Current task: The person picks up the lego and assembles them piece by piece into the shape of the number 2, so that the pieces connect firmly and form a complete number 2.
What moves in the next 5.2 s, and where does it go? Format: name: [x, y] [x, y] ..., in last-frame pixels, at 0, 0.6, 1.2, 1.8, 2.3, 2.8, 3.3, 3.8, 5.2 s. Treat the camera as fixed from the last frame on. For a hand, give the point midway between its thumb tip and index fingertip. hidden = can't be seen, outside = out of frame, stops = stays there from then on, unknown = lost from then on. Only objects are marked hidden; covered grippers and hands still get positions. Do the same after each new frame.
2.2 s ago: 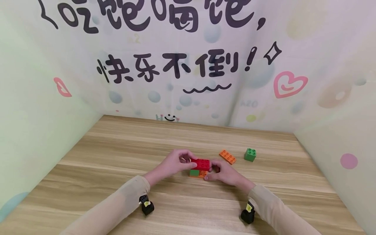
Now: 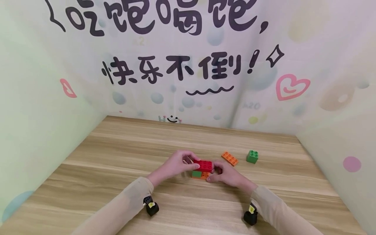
right hand: [207, 176] [207, 175] [208, 174] [217, 164] [227, 155] [239, 148] [249, 147] [253, 150] [252, 153]

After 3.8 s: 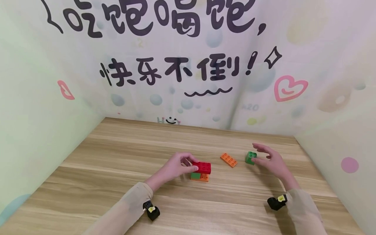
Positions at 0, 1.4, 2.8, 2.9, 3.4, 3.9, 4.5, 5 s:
green square lego brick: [251, 157] [251, 157] [234, 146] [231, 146] [223, 147] [218, 148] [213, 151] [210, 154]
right hand: [251, 151] [251, 154] [234, 145] [232, 145] [223, 147] [219, 148] [213, 151] [210, 153]

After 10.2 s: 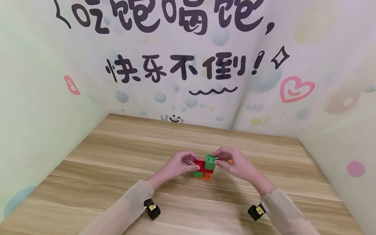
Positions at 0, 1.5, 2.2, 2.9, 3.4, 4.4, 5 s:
right hand: [212, 160] [211, 160] [210, 160] [211, 158] [222, 146] [229, 145] [229, 147]

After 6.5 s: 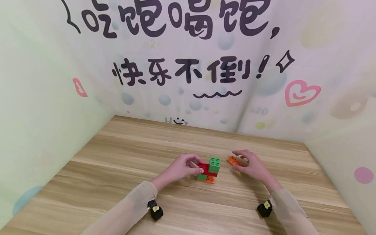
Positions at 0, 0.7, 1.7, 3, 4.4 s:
flat orange lego plate: [235, 163] [235, 163] [235, 163] [234, 162] [234, 152]

